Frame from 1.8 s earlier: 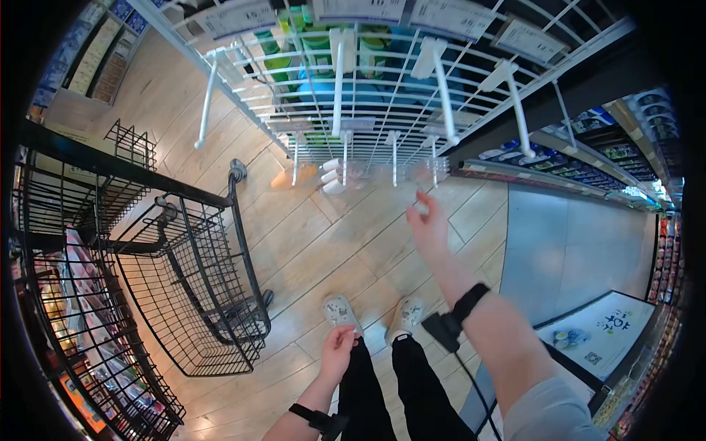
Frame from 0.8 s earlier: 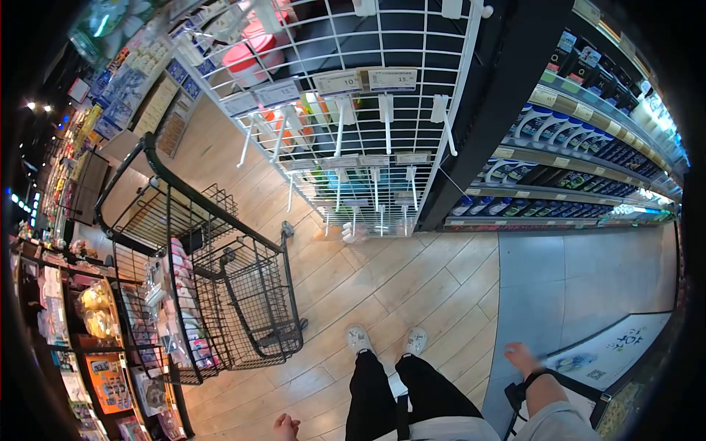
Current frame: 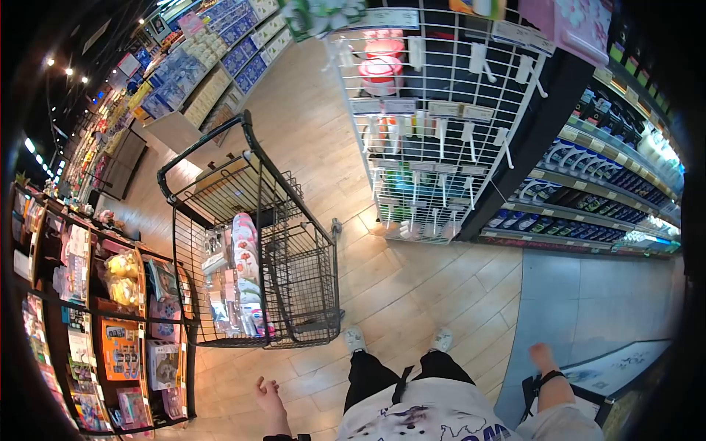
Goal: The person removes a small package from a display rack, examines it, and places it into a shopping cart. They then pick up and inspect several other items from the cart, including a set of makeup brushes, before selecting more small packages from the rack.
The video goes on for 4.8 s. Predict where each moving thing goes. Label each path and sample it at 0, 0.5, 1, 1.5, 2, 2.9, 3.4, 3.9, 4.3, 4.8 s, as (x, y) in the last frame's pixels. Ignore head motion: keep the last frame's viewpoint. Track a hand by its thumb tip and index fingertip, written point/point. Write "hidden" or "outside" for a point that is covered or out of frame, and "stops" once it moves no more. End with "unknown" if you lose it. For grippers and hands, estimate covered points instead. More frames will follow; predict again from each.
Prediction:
pink makeup brush in clear packet: hidden (225, 293) (225, 293) (220, 288) (189, 307) (187, 324) (190, 317) (196, 316) (200, 315) (230, 326)
left hand: (270, 383)/(264, 378) (194, 343)/(187, 336) (220, 308)/(216, 299) (225, 304)/(222, 302) (176, 299)/(183, 296) (168, 320)/(178, 308) (163, 303)/(183, 299) (182, 326)/(192, 313) (186, 323)/(197, 315) (212, 330)/(221, 317)
right hand: (530, 347)/(531, 351) (452, 360)/(458, 345) (472, 391)/(473, 394) (449, 390)/(450, 392) (365, 336)/(367, 328) (196, 355)/(197, 337) (199, 346)/(203, 331) (201, 345)/(204, 329) (205, 345)/(209, 329) (227, 316)/(236, 301)

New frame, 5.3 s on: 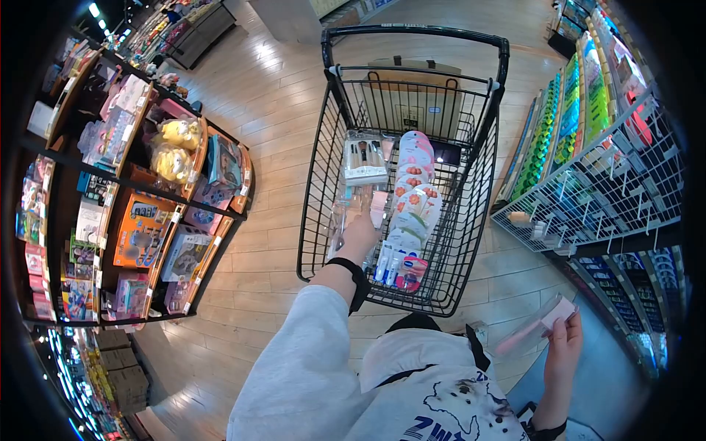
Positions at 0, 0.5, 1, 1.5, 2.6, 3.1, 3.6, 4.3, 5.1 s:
pink makeup brush in clear packet: (537, 326) (534, 337) (532, 328) (503, 315) (525, 300) (533, 295) (557, 322) (555, 334) (587, 361)
pink makeup brush in clear packet: (377, 212) (380, 209) (362, 211) (433, 263) (502, 311) (509, 306) (545, 325) (544, 335) (593, 358)
left hand: (378, 233)/(366, 217) (382, 230)/(369, 214) (362, 212)/(351, 203) (424, 245)/(428, 238) (512, 293)/(513, 275) (521, 315)/(517, 273) (372, 238)/(360, 234) (365, 239)/(355, 233) (576, 376)/(573, 353)
right hand: (561, 317)/(561, 304) (556, 330)/(556, 319) (552, 322)/(554, 308) (522, 304)/(521, 284) (542, 284)/(537, 269) (541, 287)/(536, 272) (576, 307)/(569, 296) (573, 321)/(569, 310) (601, 348)/(600, 336)

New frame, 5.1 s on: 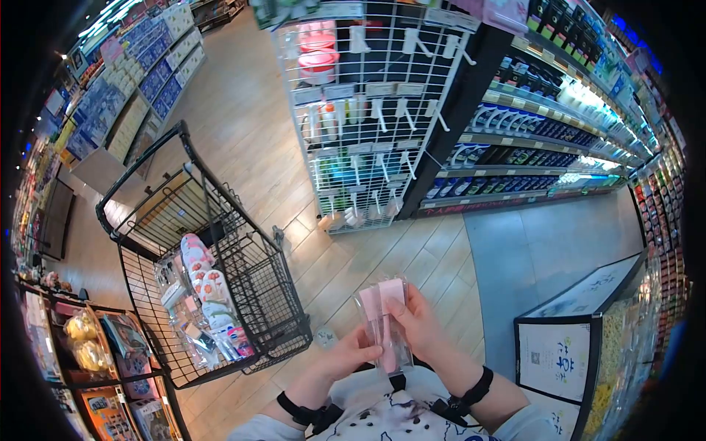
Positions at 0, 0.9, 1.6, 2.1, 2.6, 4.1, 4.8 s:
pink makeup brush in clear packet: (396, 320) (442, 306) (423, 293) (405, 287) (396, 289) (425, 290) (421, 293)
pink makeup brush in clear packet: (375, 323) (434, 308) (414, 296) (396, 290) (387, 293) (417, 291) (413, 295)
left hand: (381, 348)/(385, 319) (448, 316)/(443, 310) (427, 301)/(424, 296) (409, 297)/(405, 296) (395, 295)/(395, 297) (424, 298)/(423, 297) (421, 301)/(420, 300)
right hand: (391, 301)/(390, 287) (438, 297)/(437, 292) (418, 288)/(420, 283) (400, 279)/(402, 274) (389, 280)/(391, 276) (421, 282)/(422, 277) (417, 284)/(419, 280)

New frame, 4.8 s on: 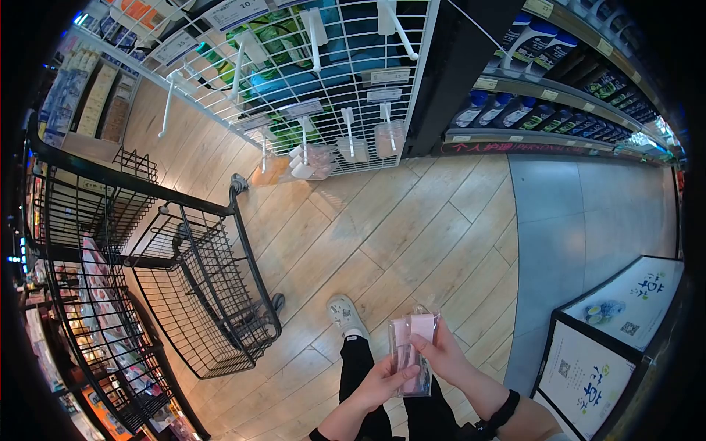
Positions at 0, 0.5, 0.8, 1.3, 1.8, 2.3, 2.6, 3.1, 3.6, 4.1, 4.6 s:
pink makeup brush in clear packet: (420, 351) (413, 349) (403, 348) (387, 341) (356, 344) (331, 344) (328, 345) (347, 349) (357, 351) (347, 354) (312, 373)
pink makeup brush in clear packet: (403, 353) (393, 351) (383, 351) (368, 347) (337, 348) (312, 346) (309, 347) (324, 350) (334, 352) (323, 353) (284, 368)
left hand: (415, 368)/(417, 357) (407, 366)/(410, 357) (397, 364)/(401, 354) (383, 363)/(387, 355) (350, 361)/(357, 350) (324, 359)/(335, 351) (320, 360)/(332, 354) (339, 363)/(348, 361) (354, 375)/(352, 361) (341, 377)/(343, 361) (307, 403)/(310, 371)
right hand: (414, 337)/(420, 319) (403, 333)/(411, 316) (393, 331)/(400, 312) (371, 326)/(380, 313) (340, 325)/(351, 308) (313, 323)/(327, 309) (311, 324)/(324, 308) (335, 326)/(346, 309) (345, 326)/(360, 309) (336, 327)/(350, 311) (294, 346)/(312, 322)

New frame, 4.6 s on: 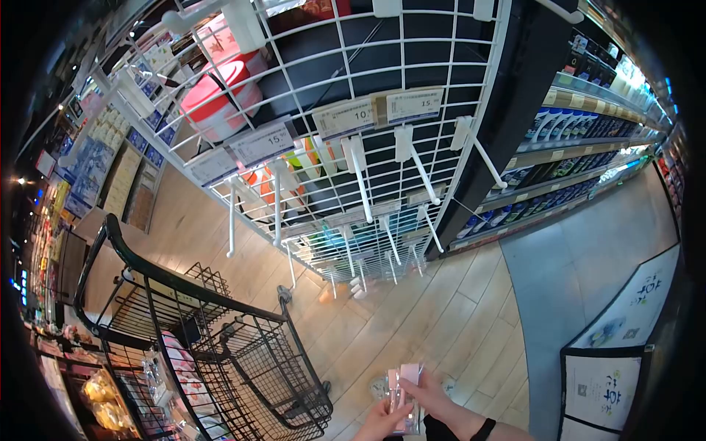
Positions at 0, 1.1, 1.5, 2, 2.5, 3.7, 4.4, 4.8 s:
pink makeup brush in clear packet: (409, 395) (387, 396) (373, 402) (378, 376) (381, 353) (363, 315) (359, 288) (354, 264)
pink makeup brush in clear packet: (395, 397) (370, 397) (349, 395) (338, 374) (341, 356) (325, 325) (325, 296) (327, 275)
left hand: (412, 407)/(405, 398) (388, 412)/(382, 398) (370, 415)/(357, 392) (378, 396)/(353, 370) (388, 390)/(358, 350) (374, 351)/(345, 319) (365, 318)/(342, 292) (363, 291)/(341, 268)
right hand: (402, 382)/(404, 373) (389, 381)/(398, 367) (384, 377)/(387, 360) (410, 323)/(405, 322) (396, 277)/(390, 276) (380, 248)/(376, 243) (377, 218)/(373, 207) (382, 222)/(372, 207)

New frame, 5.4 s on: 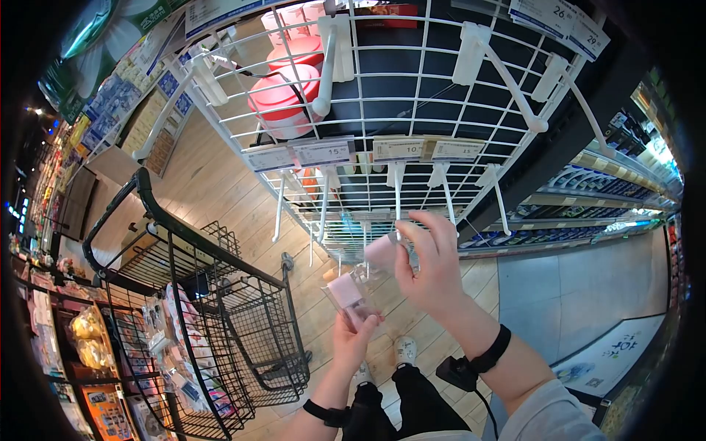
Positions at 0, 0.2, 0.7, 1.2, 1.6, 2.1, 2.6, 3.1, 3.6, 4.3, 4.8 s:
pink makeup brush in clear packet: (382, 260) (380, 266) (375, 255) (357, 273) (384, 255) stops
pink makeup brush in clear packet: (352, 304) (356, 298) (348, 307) (364, 325) (369, 330) (383, 288) (388, 291) (387, 298) (380, 256) stops
left hand: (372, 318)/(360, 300) (375, 311)/(368, 294) (367, 318)/(362, 302) (362, 336)/(377, 325) (359, 331)/(383, 329) (387, 287)/(380, 267) (372, 260)/(376, 259) (366, 251)/(376, 257) (372, 244)/(370, 229) (374, 241)/(368, 228) (384, 249)/(369, 232)
right hand: (407, 247)/(404, 226) (405, 252)/(399, 232) (393, 236)/(397, 229) (402, 276)/(397, 253) (399, 295)/(391, 286) (408, 259)/(406, 253) (408, 247)/(407, 240) (406, 249)/(410, 242) (411, 244)/(412, 238) (409, 244)/(412, 240) (410, 248)/(407, 233)

